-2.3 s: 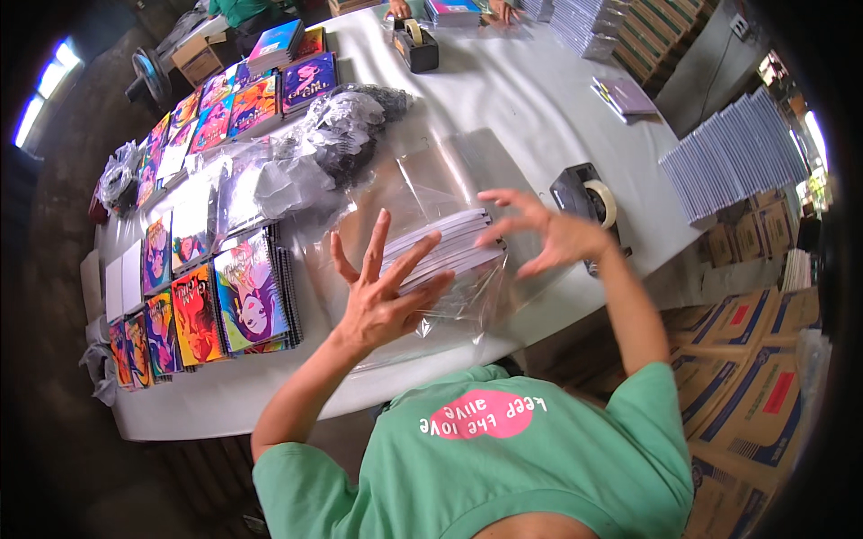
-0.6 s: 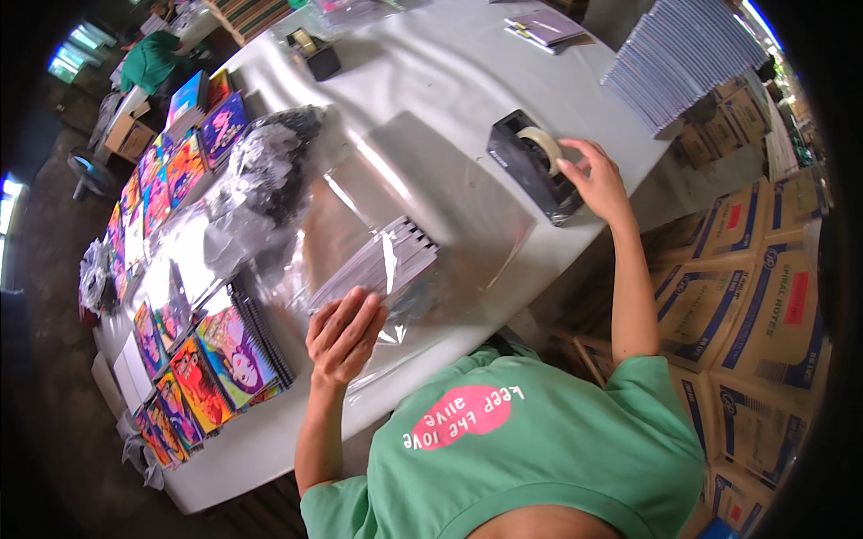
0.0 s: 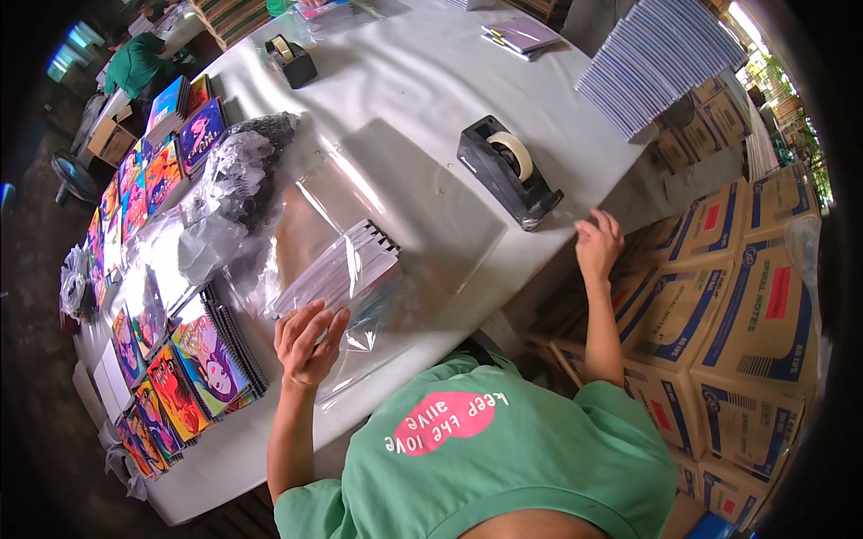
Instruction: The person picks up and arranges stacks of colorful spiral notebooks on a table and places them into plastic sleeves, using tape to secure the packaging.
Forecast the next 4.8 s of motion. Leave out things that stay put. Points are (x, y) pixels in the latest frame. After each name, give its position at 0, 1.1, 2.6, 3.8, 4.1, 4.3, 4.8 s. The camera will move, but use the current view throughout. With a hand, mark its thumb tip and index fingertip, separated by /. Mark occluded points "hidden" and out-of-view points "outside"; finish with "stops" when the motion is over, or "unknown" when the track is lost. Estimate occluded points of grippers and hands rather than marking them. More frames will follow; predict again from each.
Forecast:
plastic-wrapped bundle of spiral notebooks: (340, 276) (358, 273) (323, 314) (326, 301) stops
left hand: (340, 317)/(345, 317) (371, 276)/(322, 204) (271, 264)/(255, 220) (328, 385)/(331, 314) (326, 393)/(334, 324) (325, 392)/(339, 323) (321, 386)/(319, 307)
right hand: (576, 224)/(581, 221) (366, 398)/(347, 380) (380, 327)/(346, 271) (334, 277)/(305, 252) (331, 173)/(320, 159) (536, 167)/(543, 161) (542, 187)/(546, 196)

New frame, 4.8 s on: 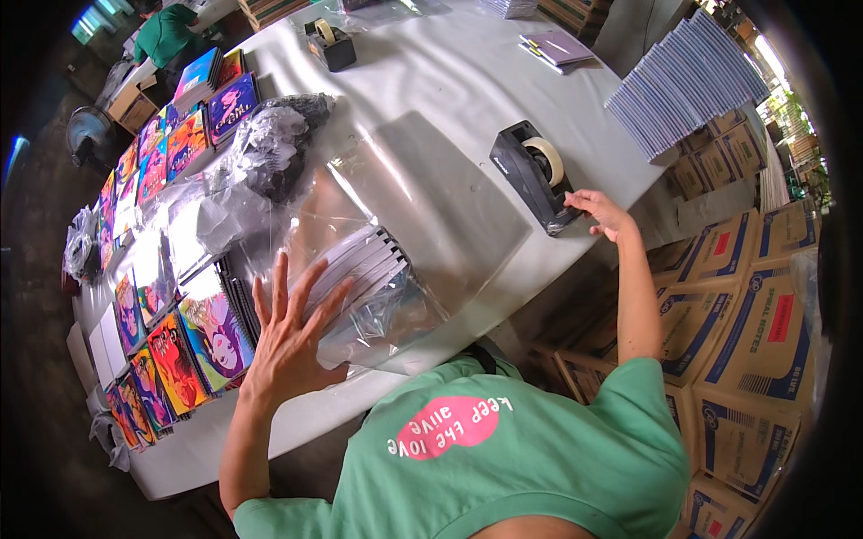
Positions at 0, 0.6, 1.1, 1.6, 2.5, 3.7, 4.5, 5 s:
plastic-wrapped bundle of spiral notebooks: (353, 276) (358, 277) (352, 278) (330, 292) (343, 279) (336, 281) (351, 282) (348, 283)
left hand: (338, 369)/(349, 285) (349, 369)/(379, 296) (358, 357)/(379, 303) (347, 337)/(329, 299) (359, 295)/(336, 287) (347, 317)/(350, 296) (336, 318)/(350, 312) (355, 314)/(340, 307)
right hand: (569, 194)/(571, 203) (555, 193)/(548, 175) (399, 259)/(344, 185) (371, 294)/(349, 291) (384, 306)/(376, 252) (409, 291)/(377, 293) (594, 228)/(590, 240) (432, 295)/(415, 322)

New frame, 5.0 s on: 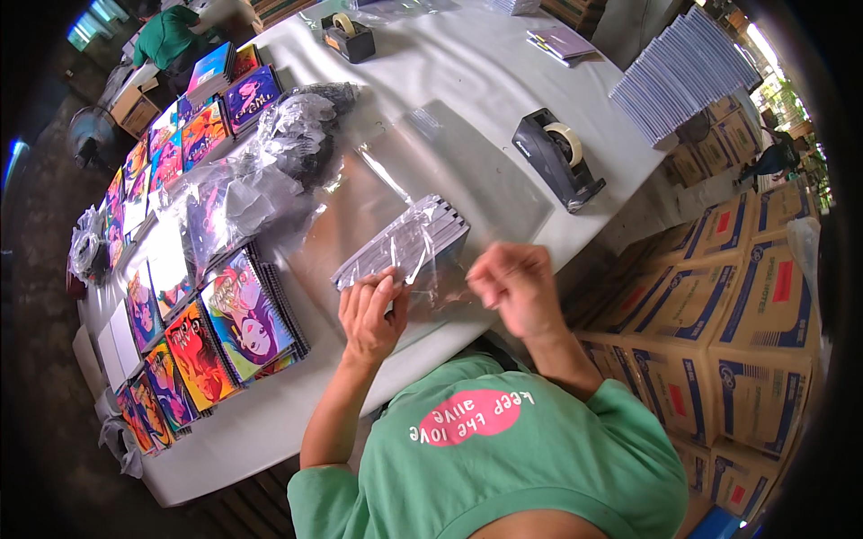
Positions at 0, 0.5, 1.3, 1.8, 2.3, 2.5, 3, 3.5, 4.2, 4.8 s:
plastic-wrapped bundle of spiral notebooks: (402, 249) (418, 251) (392, 264) (718, 42) (714, 39) (717, 33) (720, 36) (720, 33) hidden hidden
green and blue notebook with purple-haired girl: (247, 314) (247, 314) (247, 314) (247, 314) (247, 314) (247, 314) (247, 314) (247, 314) (261, 303) (257, 474)
left hand: (404, 282)/(395, 272) (414, 313)/(411, 251) (326, 276)/(350, 243) (687, 5)/(698, 14) (714, 15)/outside (693, 7)/outside (690, 6)/outside (654, 89)/(651, 54) (229, 472)/(214, 430) (243, 522)/(233, 477)
right hand: (498, 246)/(477, 278) (429, 272)/(438, 302) (444, 204)/(417, 209) unknown

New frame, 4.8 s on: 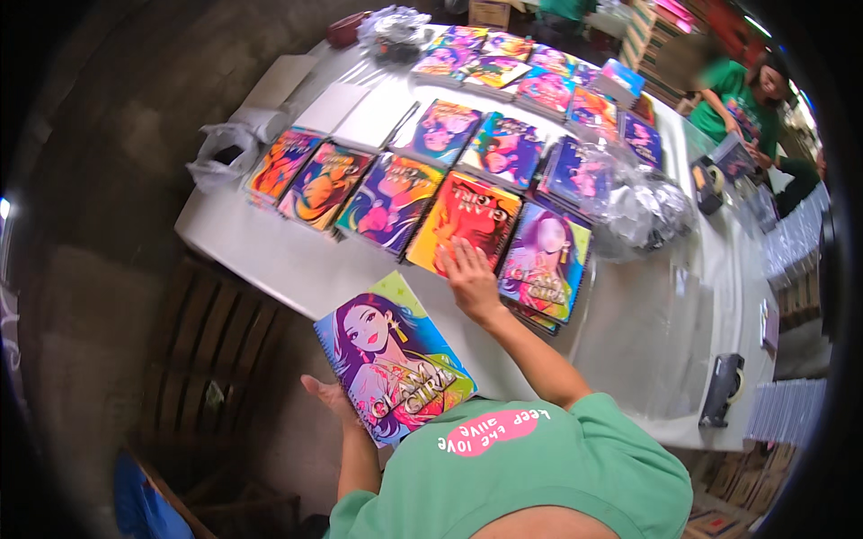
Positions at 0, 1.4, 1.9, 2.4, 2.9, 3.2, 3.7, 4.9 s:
red and yellow notebook: (462, 226) (270, 247) (262, 243) hidden hidden hidden hidden hidden
purple notebook with green-haired girl: (391, 201) (279, 302) hidden hidden hidden hidden hidden hidden
dark notebook with orange-faced girl: (325, 185) (329, 188) (273, 295) (260, 294) hidden hidden hidden hidden
orange and blue notebook with ponytail girl: (282, 164) (282, 164) (282, 164) (215, 224) (240, 256) (250, 256) (263, 254) hidden
pink and light blue notebook: (330, 106) (330, 106) (330, 106) (330, 106) (330, 106) (319, 113) (314, 112) (283, 213)
cream and orange notebook with sunglasses girl: (378, 117) (378, 117) (378, 117) (378, 117) (378, 117) (378, 117) (377, 96) (373, 118)
left hand: (314, 374)/(358, 331) (239, 315)/(249, 281) (247, 307)/(254, 292) (226, 278)/(239, 261) (215, 260)/(240, 231) (219, 262)/(243, 235) (230, 251)/(253, 228) (244, 235)/(259, 211)
right hand: (446, 279)/(447, 248) (321, 221)/(316, 198) (245, 252)/(241, 228) (241, 175)/(236, 168) (297, 141)/(298, 132) (331, 130)/(321, 106) (373, 117)/(366, 78) (329, 155)/(333, 133)

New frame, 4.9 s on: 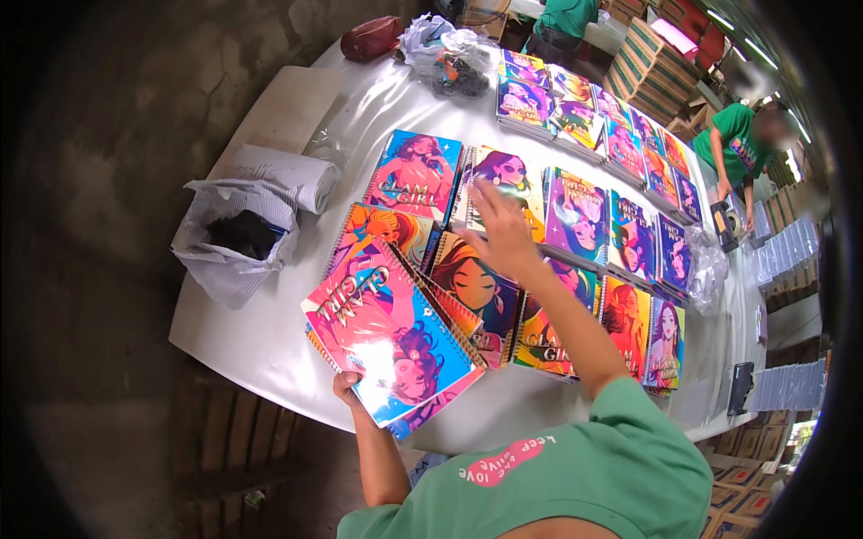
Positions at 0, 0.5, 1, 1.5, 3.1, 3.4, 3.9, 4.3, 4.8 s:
pink and light blue notebook: (387, 330) (406, 356) hidden hidden hidden hidden hidden hidden hidden
cream and orange notebook with sunglasses girl: (504, 193) (462, 278) (437, 314) hidden hidden hidden hidden hidden hidden
violet and pink notebook: (577, 216) (577, 216) (571, 210) (533, 301) hidden hidden hidden hidden hidden
teal and dark blue notebook: (632, 239) (632, 239) (632, 239) (632, 239) (622, 396) hidden hidden hidden hidden
dark purple notebook: (673, 255) (673, 255) (673, 255) (673, 255) (741, 355) (649, 387) hidden hidden hidden
stack of colorful spiral notebooks: hidden hidden hidden hidden hidden hidden (727, 382) (716, 379) (709, 381)
left hand: (347, 381)/(351, 334) (371, 347)/(406, 316) (373, 321)/(410, 292) (438, 312)/(474, 289) (598, 383)/(611, 366) (630, 373)/(640, 364) (711, 364)/(707, 343) (705, 401)/(698, 355) (703, 400)/(698, 367)
right hand: (465, 251)/(469, 219) (467, 343)/(457, 329) (557, 252)/(560, 230) (554, 350)/(550, 330) (729, 383)/(740, 369) (719, 390)/(727, 377) (735, 400)/(750, 372) (721, 398)/(730, 354) (711, 398)/(719, 367)

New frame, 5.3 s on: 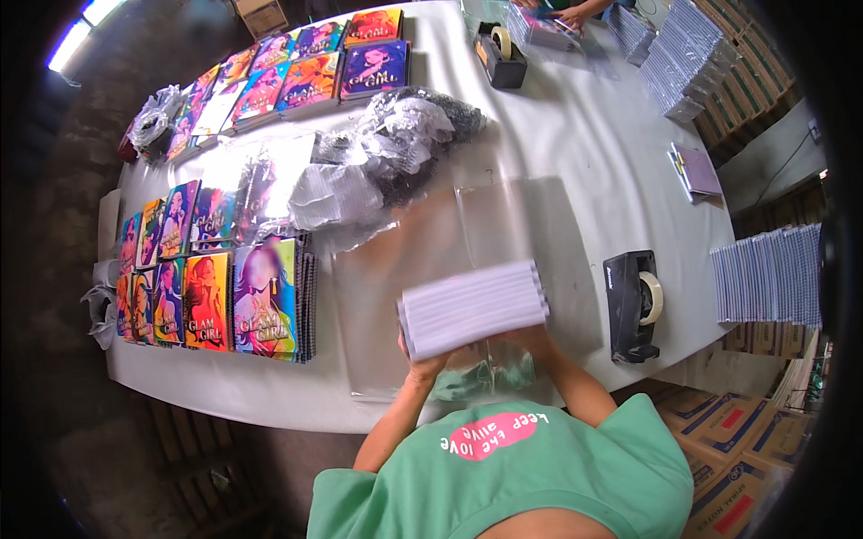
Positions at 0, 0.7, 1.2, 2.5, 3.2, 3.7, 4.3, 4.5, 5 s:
stack of colorful spiral notebooks: (472, 309) (470, 270) (472, 276) stops
clear plastic wrapping sheet: (465, 249) (465, 249) (424, 340) (456, 292) (474, 295) (505, 295) (508, 281) (508, 277) (503, 291)
left hand: (462, 336)/(430, 307) (400, 311)/(360, 295) (385, 310)/(365, 266) (460, 306)/(458, 242) (442, 279)/(446, 241) (464, 329)/(458, 272) (465, 322)/(458, 266) unknown
right hand: (481, 332)/(501, 273) (477, 282)/(488, 276) (479, 287)/(488, 280) (468, 283)/(520, 242) (473, 296)/(523, 259) (547, 323)/(580, 304) (567, 305)/(578, 288) (586, 301)/(600, 283) (527, 319)/(528, 315)

